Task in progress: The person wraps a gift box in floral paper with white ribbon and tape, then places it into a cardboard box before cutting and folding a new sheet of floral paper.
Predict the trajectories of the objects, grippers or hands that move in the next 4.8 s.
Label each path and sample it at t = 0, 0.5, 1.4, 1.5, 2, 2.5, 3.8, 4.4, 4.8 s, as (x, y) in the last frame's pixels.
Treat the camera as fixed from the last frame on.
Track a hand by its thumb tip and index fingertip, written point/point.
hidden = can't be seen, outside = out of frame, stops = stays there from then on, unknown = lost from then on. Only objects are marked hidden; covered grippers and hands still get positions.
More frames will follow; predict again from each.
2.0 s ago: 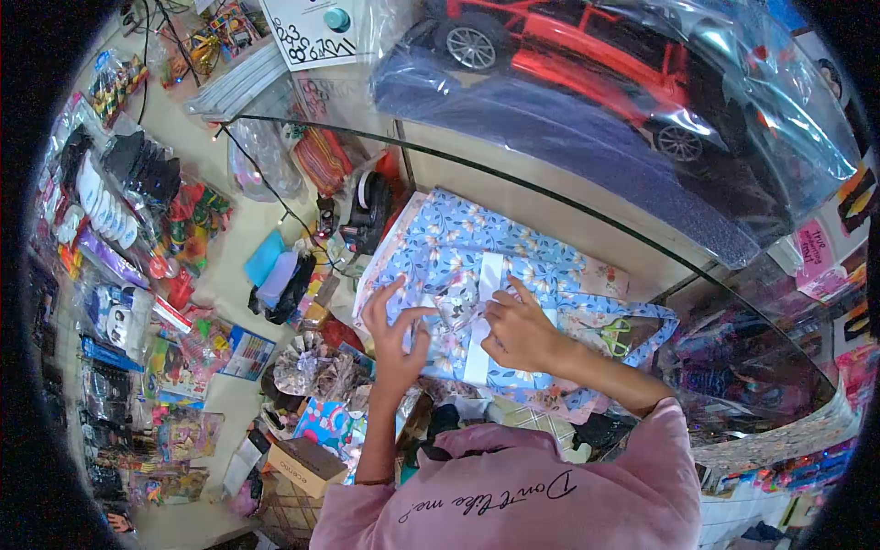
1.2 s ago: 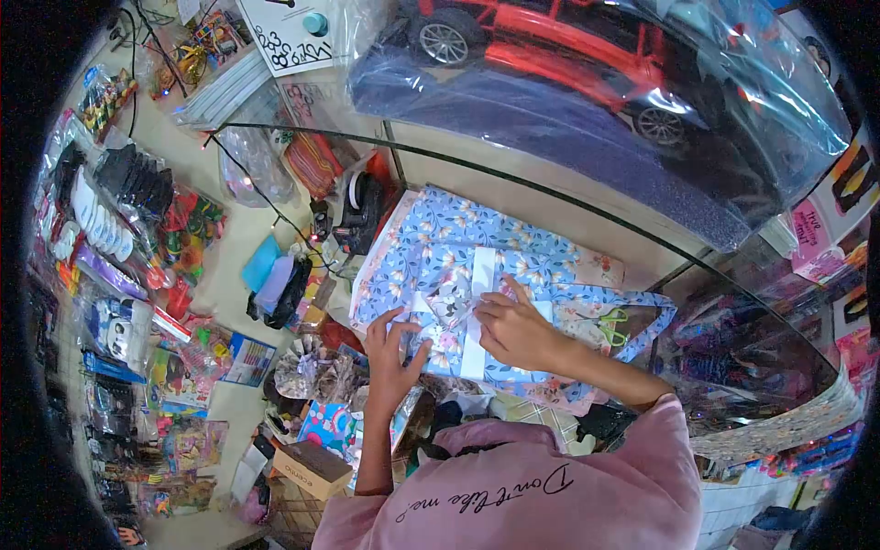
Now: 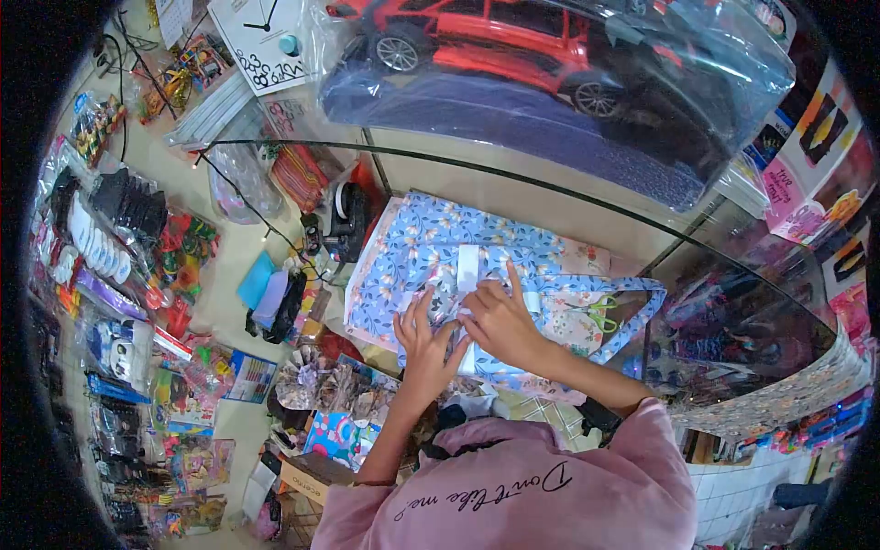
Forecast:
blue floral gift box with white ribbon and bow: (469, 308) (469, 308) (462, 334) (456, 352) (430, 418) (420, 455) (421, 505) (399, 497) (383, 483)
left hand: (466, 340)/(461, 325) (390, 322)/(390, 311) (407, 419)/(369, 373) (407, 445)/(372, 401) (400, 518)/(375, 473) (413, 541)/(368, 512) (411, 544)/(384, 539) outside/(348, 535) (371, 509)/(332, 476)
right hand: (469, 318)/(470, 305) (543, 308)/(544, 294) (538, 294)/(523, 269) (531, 307)/(513, 275) (497, 371)/(483, 346) (462, 397)/(440, 368) (419, 461)/(421, 437) (385, 464)/(383, 439) (370, 449)/(364, 417)

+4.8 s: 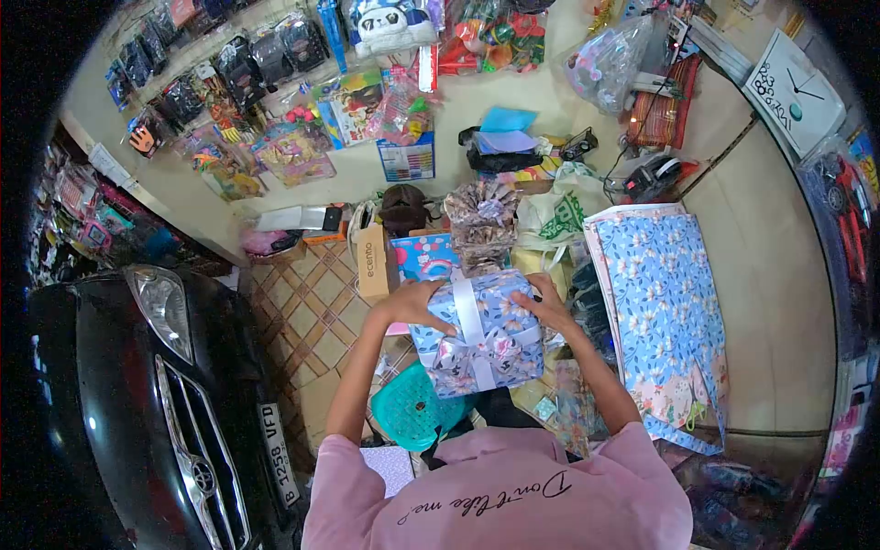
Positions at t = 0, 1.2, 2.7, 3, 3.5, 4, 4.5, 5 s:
blue floral gift box with white ribbon and bow: (476, 331) (454, 254) (385, 239) (394, 240) (403, 235) (414, 235) stops
brown ecentio cardboard box: (375, 263) (375, 266) (330, 291) (336, 293) (350, 293) (381, 298) (428, 359) (426, 400)
left hand: (449, 335)/(444, 279) (381, 287)/(360, 272) (335, 297)/(288, 285) (336, 302)/(287, 292) (352, 306)/(302, 290) (353, 321)/(326, 302) (390, 379)/(381, 360) (406, 405)/(398, 398)
right hand: (511, 301)/(522, 279) (463, 259)/(486, 215) (402, 257)/(397, 220) (422, 252)/(411, 221) (433, 243)/(419, 216) (422, 283)/(433, 256) (462, 374)/(475, 344) (447, 400)/(455, 381)

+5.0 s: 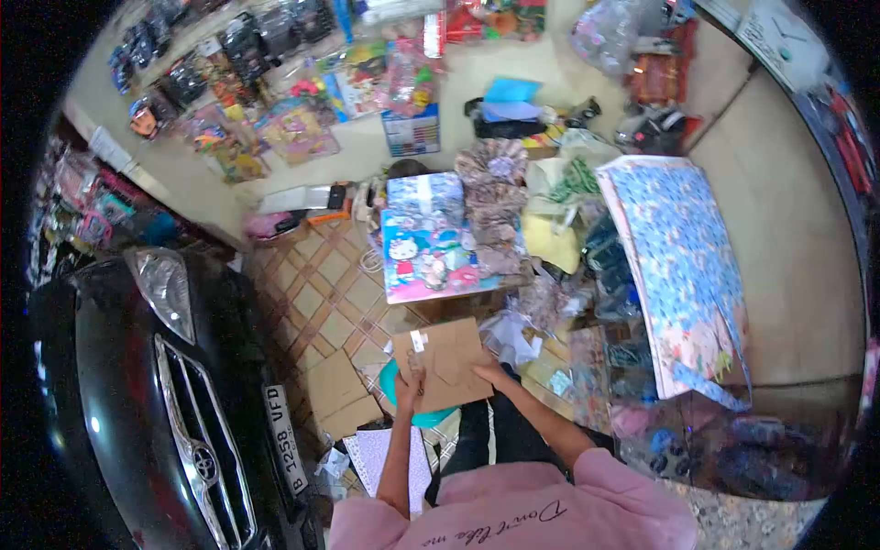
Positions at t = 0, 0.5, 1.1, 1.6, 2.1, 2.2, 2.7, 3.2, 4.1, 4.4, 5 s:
brown ecentio cardboard box: (443, 364) (428, 379) (444, 378) stops
strip of blue floral paper: (722, 395) (722, 395) (722, 395) (722, 395) (742, 392) (745, 390) (748, 316) (679, 312) (687, 318) (676, 315) (567, 374)
left hand: (422, 369)/(413, 363) (444, 402)/(425, 394) (539, 301)/(572, 306) (687, 326)/(685, 329) (687, 343)/(682, 346) (686, 344)/(682, 345) (709, 365)/(715, 321) (658, 344)/(652, 352) (636, 349)/(634, 348) (620, 348)/(618, 348) (560, 377)/(557, 377)
right hand: (465, 364)/(471, 344) (446, 386)/(450, 370) (555, 346)/(562, 320) (682, 397)/(733, 340) (707, 365)/(729, 342) (719, 358)/(730, 345) (755, 326)/(745, 326) (711, 279)/(693, 288) (727, 294)/(721, 305) (723, 290)/(719, 301) (598, 386)/(592, 381)

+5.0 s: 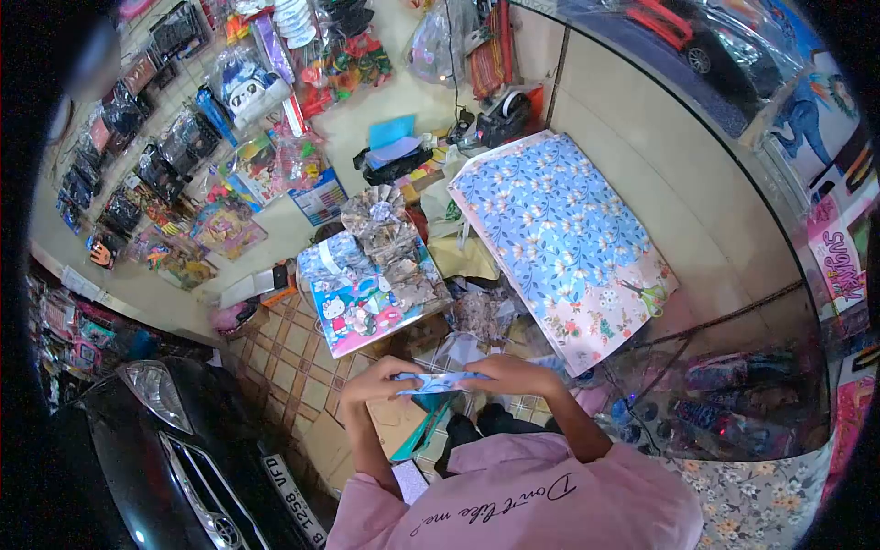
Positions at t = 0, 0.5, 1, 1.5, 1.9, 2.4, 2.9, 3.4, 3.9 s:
strip of blue floral paper: (440, 381) (424, 397) (464, 362) (465, 372) (476, 304) (466, 310) hidden hidden hidden
left hand: (419, 386)/(424, 386) (381, 393)/(382, 389) (393, 350)/(386, 340) (449, 369)/(444, 361) (443, 351)/(438, 346) (453, 355)/(452, 345) (488, 354)/(489, 344) (534, 314)/(528, 292) (546, 291)/(540, 292)
right hand: (464, 386)/(467, 382) (458, 402)/(468, 413) (477, 379)/(477, 383) (457, 359)/(453, 363) (472, 305)/(475, 301) (457, 334)/(454, 325) (538, 308)/(548, 272) (555, 314)/(569, 271) (597, 279)/(596, 266)

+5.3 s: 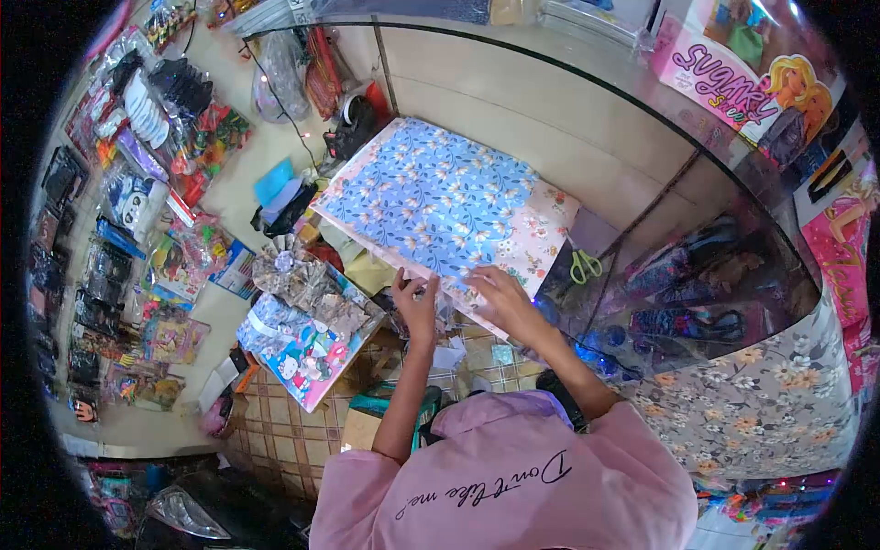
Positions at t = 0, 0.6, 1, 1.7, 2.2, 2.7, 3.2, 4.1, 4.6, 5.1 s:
left hand: (432, 278)/(428, 282) (441, 289)/(409, 282) (448, 291)/(397, 273) (395, 296)/(351, 280) (408, 296)/(404, 281) (397, 270)/(365, 260) (405, 276)/(365, 242) (390, 271)/(407, 251) (420, 275)/(417, 261) (432, 289)/(419, 280)
right hand: (477, 309)/(469, 279) (512, 262)/(507, 243) (513, 274)/(507, 261) (539, 246)/(537, 234) (499, 301)/(494, 286) (529, 258)/(528, 249) (504, 324)/(493, 309) (494, 284)/(508, 268) (459, 290)/(451, 277) (492, 213)/(486, 196)

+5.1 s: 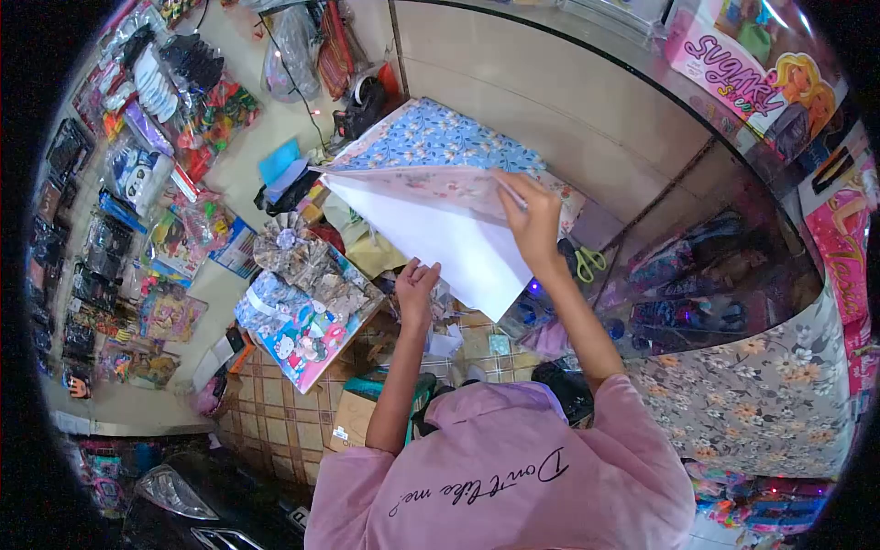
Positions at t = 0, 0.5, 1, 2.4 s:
left hand: (436, 267)/(423, 258) (431, 268)/(427, 255) (425, 255)/(431, 257) (424, 253)/(425, 249)
right hand: (502, 189)/(497, 172) (546, 170)/(547, 157) (501, 261)/(498, 249) (556, 222)/(558, 203)

